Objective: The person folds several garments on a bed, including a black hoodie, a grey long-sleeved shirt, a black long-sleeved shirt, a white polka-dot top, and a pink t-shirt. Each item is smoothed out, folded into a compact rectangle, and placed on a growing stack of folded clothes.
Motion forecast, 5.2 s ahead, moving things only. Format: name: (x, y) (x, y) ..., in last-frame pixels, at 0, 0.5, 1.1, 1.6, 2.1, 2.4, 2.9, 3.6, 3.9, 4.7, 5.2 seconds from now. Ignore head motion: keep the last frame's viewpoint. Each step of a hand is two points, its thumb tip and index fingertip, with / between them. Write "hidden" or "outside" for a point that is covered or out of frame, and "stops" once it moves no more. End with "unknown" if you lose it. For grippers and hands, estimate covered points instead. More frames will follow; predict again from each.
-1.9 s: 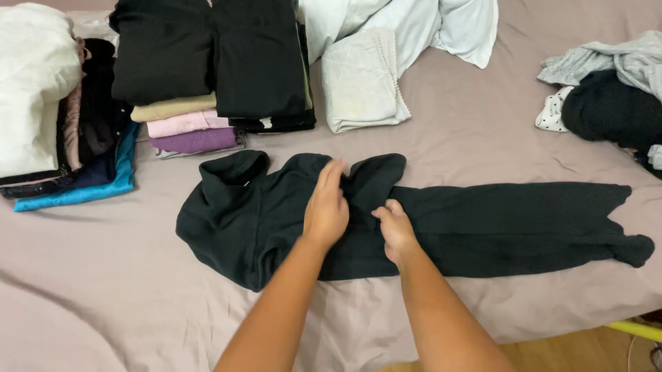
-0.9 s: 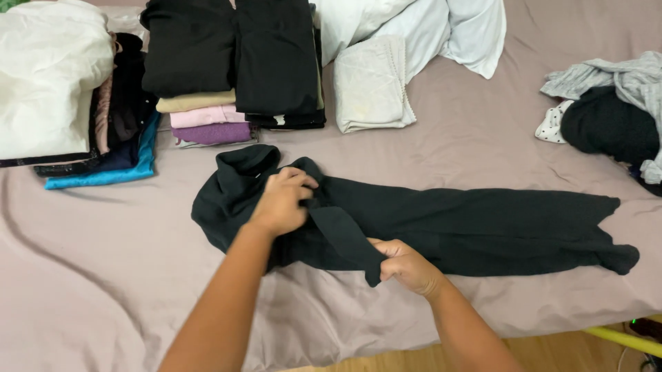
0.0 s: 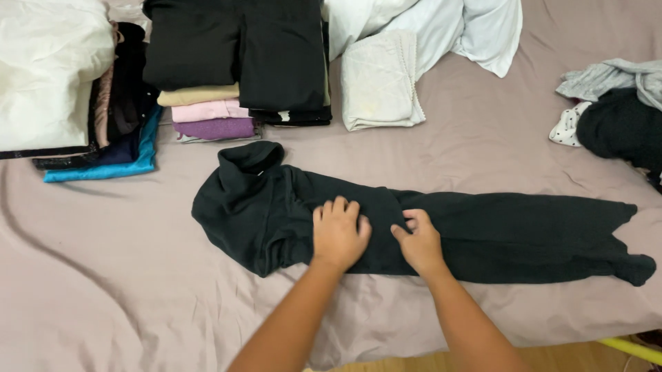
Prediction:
black hoodie with white drawstring: (385, 229) (391, 224) (391, 224) (404, 230) (395, 228) (346, 225) (344, 223) (348, 221) (335, 209) (356, 223) (358, 226)
left hand: (362, 221)/(357, 214) (385, 246)/(384, 208) (454, 242)/(440, 207) (476, 259)/(463, 220) (417, 219)/(415, 205) (378, 201)/(396, 199) (307, 199)/(300, 187) (241, 185)/(255, 183) (288, 187)/(270, 164) (366, 239)/(367, 226) (347, 244)/(331, 195)
right hand: (395, 228)/(406, 214) (402, 218)/(398, 189) (538, 229)/(592, 220) (547, 218)/(551, 210) (496, 218)/(487, 211) (426, 208)/(436, 194) (304, 219)/(313, 193) (288, 231)/(292, 200) (328, 204)/(319, 197) (405, 211)/(430, 200) (407, 224)/(410, 209)

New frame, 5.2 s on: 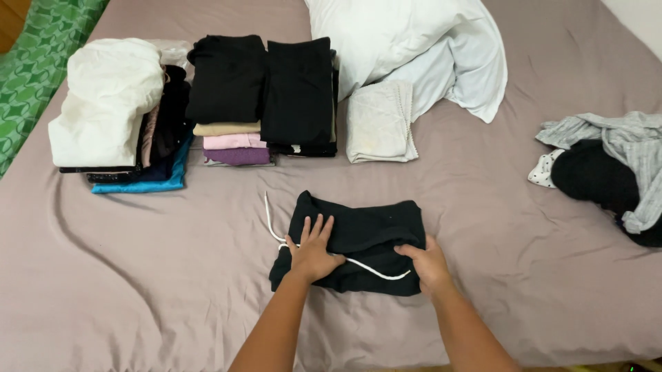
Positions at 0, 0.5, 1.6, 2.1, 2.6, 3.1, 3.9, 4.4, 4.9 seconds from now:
black hoodie with white drawstring: (354, 246) (407, 258) (440, 198) (440, 176) (469, 139) (452, 133) stops
left hand: (344, 262)/(332, 218) (391, 272)/(388, 203) (429, 160)/(420, 155) (426, 179)/(408, 158) (457, 151)/(439, 130) (450, 156)/(448, 122) (452, 166)/(445, 122) (447, 166)/(442, 121) (443, 171)/(436, 130)
right hand: (397, 247)/(401, 234) (443, 244)/(431, 224) (467, 176)/(462, 152) (463, 141)/(464, 128) (494, 122)/(492, 101) (455, 159)/(461, 122) (452, 164)/(457, 131) stops

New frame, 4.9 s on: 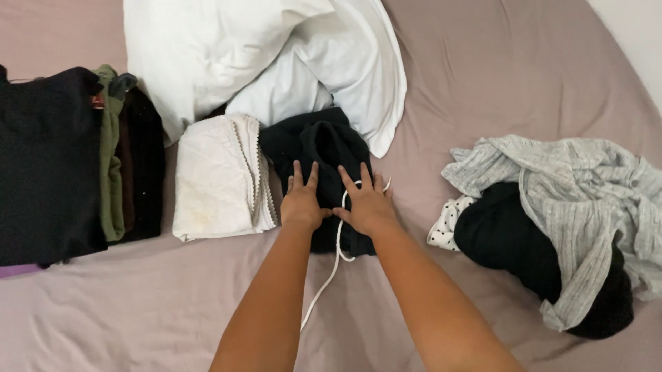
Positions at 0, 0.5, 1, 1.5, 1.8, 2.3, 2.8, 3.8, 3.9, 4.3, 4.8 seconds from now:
grey long-sleeved knit shirt: (579, 196) (579, 196) (579, 196) (579, 196) (579, 196) outside (508, 215) (237, 335) (190, 367) (115, 354) outside
left hand: (331, 217)/(316, 161) (331, 212)/(314, 163) (332, 214)/(318, 166) (321, 212)/(319, 177) (403, 201)/(399, 155) (489, 190)/(501, 215) (446, 263)/(473, 228) (202, 289)/(238, 281) (155, 293)/(208, 300) outside outside
right hand: (335, 215)/(340, 166) (337, 212)/(342, 175) (340, 214)/(345, 178) (397, 239)/(394, 190) (520, 193)/(560, 152) (603, 170)/(581, 168) (594, 233)/(525, 214) outside outside outside outside/(190, 357)

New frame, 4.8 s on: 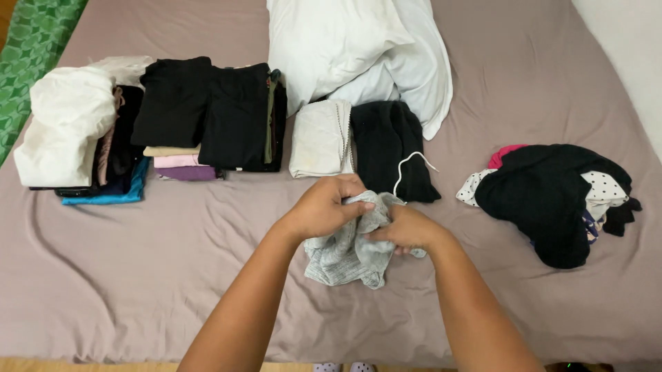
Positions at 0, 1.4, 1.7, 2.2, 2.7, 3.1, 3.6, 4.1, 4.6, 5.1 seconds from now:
grey long-sleeved knit shirt: (352, 246) (294, 190) (311, 227) (315, 258) (307, 269) (307, 264) (306, 274) (316, 256) (315, 266) (298, 271)
left hand: (372, 207)/(371, 206) (241, 217)/(244, 206) (229, 264)/(239, 251) (224, 318)/(225, 299) (228, 312)/(220, 274) (282, 298)/(288, 264) (230, 251)/(201, 232) (270, 340)/(276, 296) outside/(276, 308) (253, 325)/(267, 307)
right hand: (367, 240)/(370, 223) (328, 218)/(335, 203) (343, 279)/(340, 265) (388, 328)/(380, 312) (343, 303)/(349, 282) (296, 289)/(303, 256) (375, 271)/(390, 253) (398, 291)/(406, 304) (402, 314)/(391, 308) (469, 332)/(462, 330)

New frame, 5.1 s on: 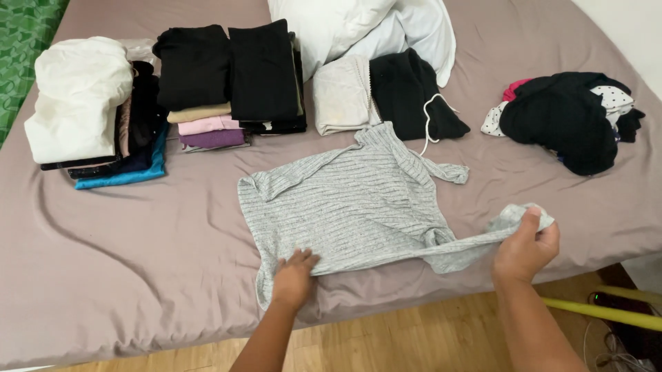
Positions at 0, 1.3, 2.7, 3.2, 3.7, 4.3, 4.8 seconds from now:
grey long-sleeved knit shirt: (346, 212) (345, 195) (353, 198) (353, 198) (354, 192) (352, 201) (347, 200)
left hand: (307, 275)/(317, 257) (280, 216)/(270, 215) (314, 224)/(295, 194) (344, 223)/(306, 195) (345, 226)/(305, 195) (326, 247)/(316, 234) (265, 224)/(256, 214)
right hand: (535, 210)/(526, 214) (412, 231)/(419, 218) (391, 222)/(403, 174) (394, 219)/(406, 172) (427, 160)/(432, 147) (395, 206)/(394, 191) (399, 227)/(414, 202)

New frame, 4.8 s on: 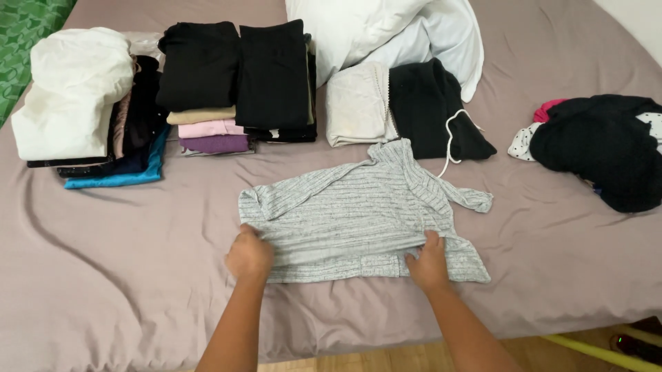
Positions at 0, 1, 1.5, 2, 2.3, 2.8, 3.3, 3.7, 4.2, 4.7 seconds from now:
grey long-sleeved knit shirt: (352, 222) (353, 219) (352, 223) (357, 228) (361, 239) (368, 241) (367, 243) (365, 244) (359, 248) (366, 244)
left hand: (259, 244)/(250, 232) (289, 217)/(280, 193) (280, 207)/(280, 201) (251, 216)/(253, 217) (258, 253)/(259, 252) (382, 282)/(378, 252) (364, 249)/(372, 255) (362, 230)/(355, 236) (412, 226)/(404, 220) (317, 211)/(325, 205)
right hand: (408, 256)/(427, 230) (392, 207)/(424, 175) (412, 188)/(420, 180) (447, 213)/(447, 204) (466, 243)/(460, 241) (382, 225)/(381, 208) (404, 237)/(397, 243) (395, 242)/(395, 237) (395, 250)/(394, 246) (409, 239)/(406, 231)

